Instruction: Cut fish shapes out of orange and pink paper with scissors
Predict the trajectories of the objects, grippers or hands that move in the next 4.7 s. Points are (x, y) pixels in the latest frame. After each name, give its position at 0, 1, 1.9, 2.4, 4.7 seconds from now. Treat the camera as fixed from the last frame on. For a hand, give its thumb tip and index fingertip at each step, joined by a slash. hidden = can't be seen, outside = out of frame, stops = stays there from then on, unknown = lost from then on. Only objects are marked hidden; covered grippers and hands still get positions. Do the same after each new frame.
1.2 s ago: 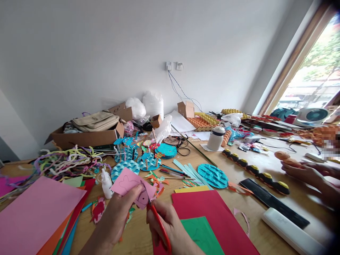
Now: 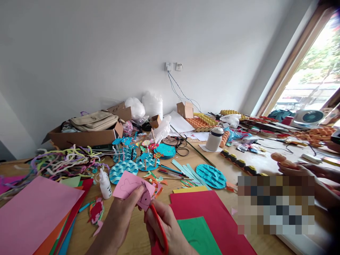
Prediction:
right hand: (147, 205)/(146, 222) (146, 206)/(147, 222) (140, 209)/(147, 226) (143, 208)/(150, 224) (144, 205)/(148, 219)

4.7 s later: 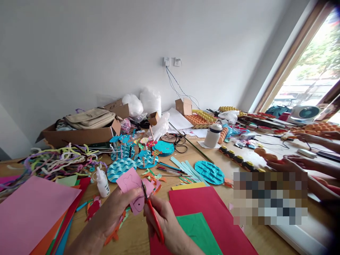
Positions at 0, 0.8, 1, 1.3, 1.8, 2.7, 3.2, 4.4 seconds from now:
red-handled scissors: (152, 210) (159, 197) (165, 185) (156, 174) (169, 169) (158, 215) stops
small pink paper with fish outline: (133, 186) (134, 185) (136, 184) (143, 186) (145, 168) (138, 173) (140, 175) (142, 176)
left hand: (144, 187)/(142, 194) (144, 185)/(142, 190) (148, 190)/(144, 191) (151, 197)/(149, 197) (147, 175)/(146, 172) (138, 179)/(139, 179) (140, 181)/(142, 180) (141, 181)/(144, 183)
right hand: (142, 203)/(146, 217) (151, 186)/(152, 201) (150, 186)/(158, 185) (145, 187)/(154, 178) (153, 166)/(158, 167) (150, 216)/(159, 226) (151, 213)/(161, 225) (152, 214)/(164, 224)

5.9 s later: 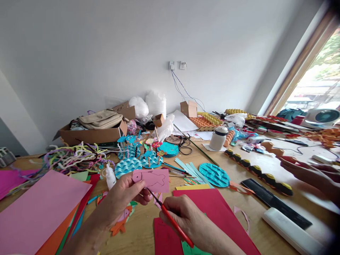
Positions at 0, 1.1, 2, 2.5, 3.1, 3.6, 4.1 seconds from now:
red-handled scissors: (169, 215) (170, 216) (171, 216) (171, 215) (167, 210) (165, 207) (164, 204)
small pink paper with fish outline: (151, 180) (154, 182) (155, 183) (153, 180) (148, 172) (147, 169) (144, 166)
left hand: (149, 182)/(150, 188) (152, 185)/(153, 191) (152, 185)/(153, 191) (152, 181)/(149, 184) (152, 179)/(150, 174) (153, 176)/(149, 172) (151, 172)/(146, 172)
right hand: (159, 212)/(171, 225) (163, 214)/(175, 225) (163, 214)/(176, 223) (163, 213)/(175, 223) (157, 207)/(164, 217) (155, 203)/(166, 211) (153, 196)/(163, 207)

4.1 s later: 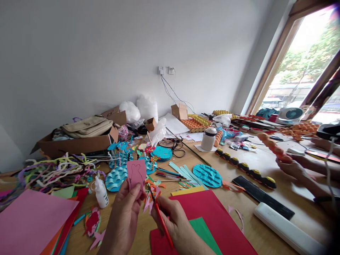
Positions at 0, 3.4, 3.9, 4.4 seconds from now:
red-handled scissors: (159, 215) (156, 227) (156, 226) (161, 221)
small pink paper with fish outline: (137, 176) (140, 216) (141, 214) (144, 211)
right hand: (148, 208)/(159, 219) (155, 227)/(151, 219) (156, 227)/(150, 219) (153, 225)/(151, 220)

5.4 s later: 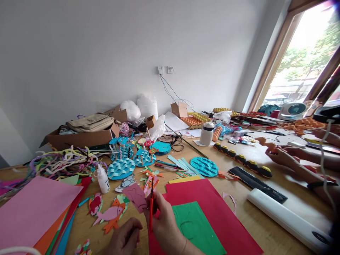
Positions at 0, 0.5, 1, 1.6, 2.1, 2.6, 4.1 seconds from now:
left hand: (140, 227)/(143, 234) (140, 226)/(142, 232) (141, 227)/(143, 233) (141, 224)/(142, 226) (141, 223)/(144, 224) (142, 220)/(142, 221) (141, 225)/(145, 228)

